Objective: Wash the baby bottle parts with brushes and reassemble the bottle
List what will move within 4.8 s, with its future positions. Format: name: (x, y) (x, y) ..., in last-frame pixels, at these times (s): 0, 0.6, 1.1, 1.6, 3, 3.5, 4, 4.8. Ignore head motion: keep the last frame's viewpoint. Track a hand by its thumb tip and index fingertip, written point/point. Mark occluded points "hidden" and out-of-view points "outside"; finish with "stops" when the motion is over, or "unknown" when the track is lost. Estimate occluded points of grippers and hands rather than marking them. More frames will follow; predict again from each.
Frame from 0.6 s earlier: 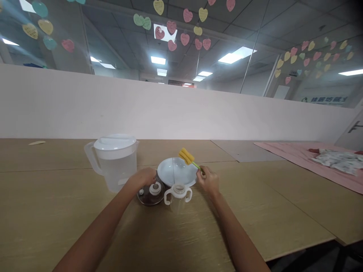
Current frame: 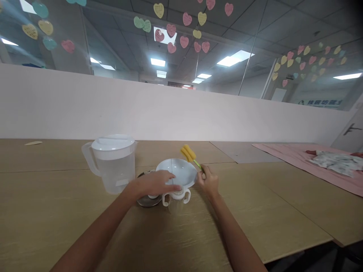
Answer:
yellow sponge brush with green handle: (193, 159) (202, 151) (197, 159) (187, 169) (201, 175) (201, 179) (200, 185) (200, 185)
clear baby bottle with white handles: (176, 199) (193, 198) (170, 157) (165, 162) hidden (191, 197) (185, 197) (185, 197)
clear straw insert with weighted ball: (142, 188) (142, 188) (142, 188) (142, 188) (142, 188) (142, 188) (147, 175) (155, 157)
thin wire straw brush: (172, 165) (172, 165) (172, 165) (172, 165) (172, 165) (172, 165) (172, 165) (189, 128)
left hand: (174, 187)/(171, 186) (193, 205)/(198, 182) (176, 164)/(172, 149) (172, 170)/(178, 160) unknown
right hand: (202, 171)/(199, 167) (209, 165)/(208, 159) (203, 162)/(201, 173) (202, 167)/(202, 175) (202, 182)/(204, 186) unknown

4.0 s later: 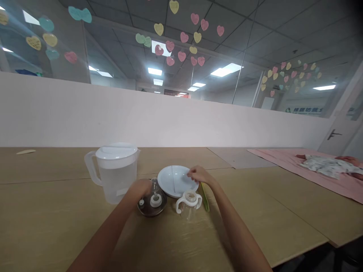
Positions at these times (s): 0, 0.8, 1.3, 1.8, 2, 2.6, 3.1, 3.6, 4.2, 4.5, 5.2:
clear straw insert with weighted ball: (151, 183) (159, 164) (173, 157) (178, 160) (179, 159) (175, 160) hidden hidden (182, 159) (185, 156) (181, 159)
thin wire straw brush: (174, 180) (194, 137) (193, 133) (200, 134) (200, 134) (194, 140) (206, 139) (211, 138) (202, 136) (208, 136) (201, 140)
right hand: (190, 177)/(189, 179) (184, 151)/(184, 145) (182, 147)/(181, 146) (185, 147)/(184, 145) (185, 148)/(184, 146) (186, 153)/(184, 152) (197, 153)/(196, 152) (199, 152)/(198, 151) (190, 147)/(187, 147) (192, 144)/(188, 143) (188, 149)/(184, 148)

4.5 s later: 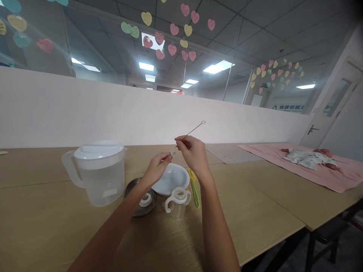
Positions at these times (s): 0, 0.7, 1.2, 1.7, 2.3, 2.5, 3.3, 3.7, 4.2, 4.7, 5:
clear straw insert with weighted ball: (172, 154) (168, 157) (166, 161) (163, 161) (164, 155) (169, 152) (165, 167) (166, 167) (166, 162) (173, 182) (171, 185)
thin wire straw brush: (192, 131) (183, 139) hidden (165, 152) (169, 150) (170, 149) (180, 166) (161, 182) stops
left hand: (172, 157)/(174, 161) (172, 156)/(173, 153) (171, 161)/(173, 160) (171, 158)/(173, 155) (170, 153)/(171, 149) (172, 154)/(172, 150) (167, 164)/(169, 163) (167, 165)/(169, 163) (168, 163)/(167, 165) (146, 191)/(143, 192) (146, 196)/(146, 193)
right hand: (180, 141)/(175, 140) (175, 146)/(171, 146) (178, 135)/(174, 150) (169, 138)/(169, 158) (167, 143)/(164, 148) (178, 136)/(172, 140) (186, 157)/(185, 158) (179, 163)/(178, 158) (167, 168)/(163, 164) (178, 185)/(175, 184) (176, 189)/(174, 187)

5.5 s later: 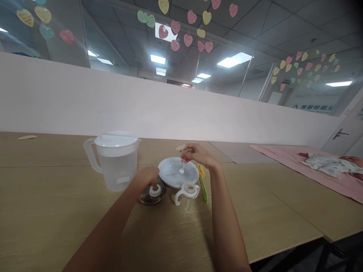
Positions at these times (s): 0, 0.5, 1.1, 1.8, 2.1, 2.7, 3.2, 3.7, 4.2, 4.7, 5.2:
white screw collar with nipple: (155, 190) (151, 189) (153, 188) (178, 159) (187, 155) (187, 156) (195, 168) (212, 163) (209, 170) (195, 180) (189, 182)
clear straw insert with weighted ball: (182, 156) (188, 162) (192, 165) (190, 190) (190, 190) (190, 190) (190, 190) (191, 189) (192, 189) hidden hidden
left hand: (156, 189)/(156, 185) (152, 188)/(156, 184) (152, 186)/(156, 183) (172, 156)/(177, 157) (182, 154)/(183, 156) (182, 153)/(185, 154) (192, 160)/(192, 154) unknown
right hand: (184, 159)/(181, 155) (194, 168)/(189, 166) (196, 169)/(186, 159) (180, 171)/(177, 155) (179, 166)/(176, 153) (180, 166)/(176, 151) (196, 164)/(195, 162) (217, 159)/(215, 157) (211, 166)/(213, 166) (198, 178)/(199, 174) (190, 179)/(188, 174)

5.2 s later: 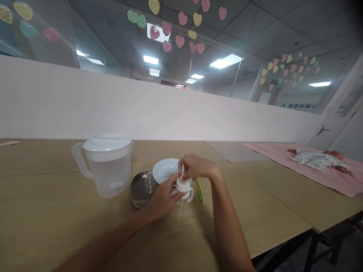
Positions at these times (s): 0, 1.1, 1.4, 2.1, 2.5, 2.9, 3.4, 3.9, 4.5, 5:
clear dome bottle cap: (149, 182) (149, 182) (149, 182) (149, 182) (149, 182) (149, 182) (149, 181) (150, 181) (186, 180) (183, 184)
left hand: (186, 192)/(186, 179) (183, 201)/(178, 181) (182, 200)/(175, 181) (185, 204)/(177, 181) (183, 202)/(176, 181) (183, 201)/(179, 183) (159, 177)/(157, 159) (145, 181)/(150, 165) (186, 190)/(188, 172) (183, 192)/(184, 172)
right hand: (185, 181)/(182, 176) (190, 181)/(178, 183) (184, 184)/(178, 177) (193, 184)/(186, 185) (184, 195)/(181, 185) (179, 186)/(186, 184) (176, 187)/(185, 185) (173, 188)/(179, 182) (177, 187)/(186, 171) (176, 190)/(182, 174)

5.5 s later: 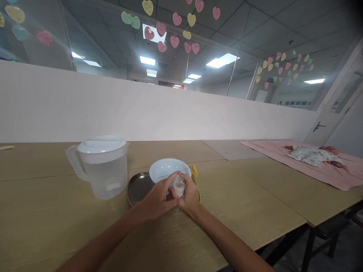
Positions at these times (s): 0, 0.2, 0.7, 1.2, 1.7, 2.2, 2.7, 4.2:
clear dome bottle cap: (179, 184) (179, 183) (178, 182) (178, 187) (180, 186) (198, 174) (180, 178) (179, 185)
left hand: (179, 199)/(182, 174) (180, 201)/(179, 174) (176, 204)/(166, 182) (180, 206)/(173, 185) (180, 207)/(175, 187) (181, 207)/(175, 186) (180, 207)/(175, 186) (180, 206)/(173, 182)
right hand: (172, 189)/(177, 174) (173, 189)/(177, 174) (187, 186)/(186, 168) (177, 193)/(177, 175) (179, 190)/(179, 173) (192, 179)/(199, 168) (184, 180)/(175, 175) (174, 193)/(173, 176)

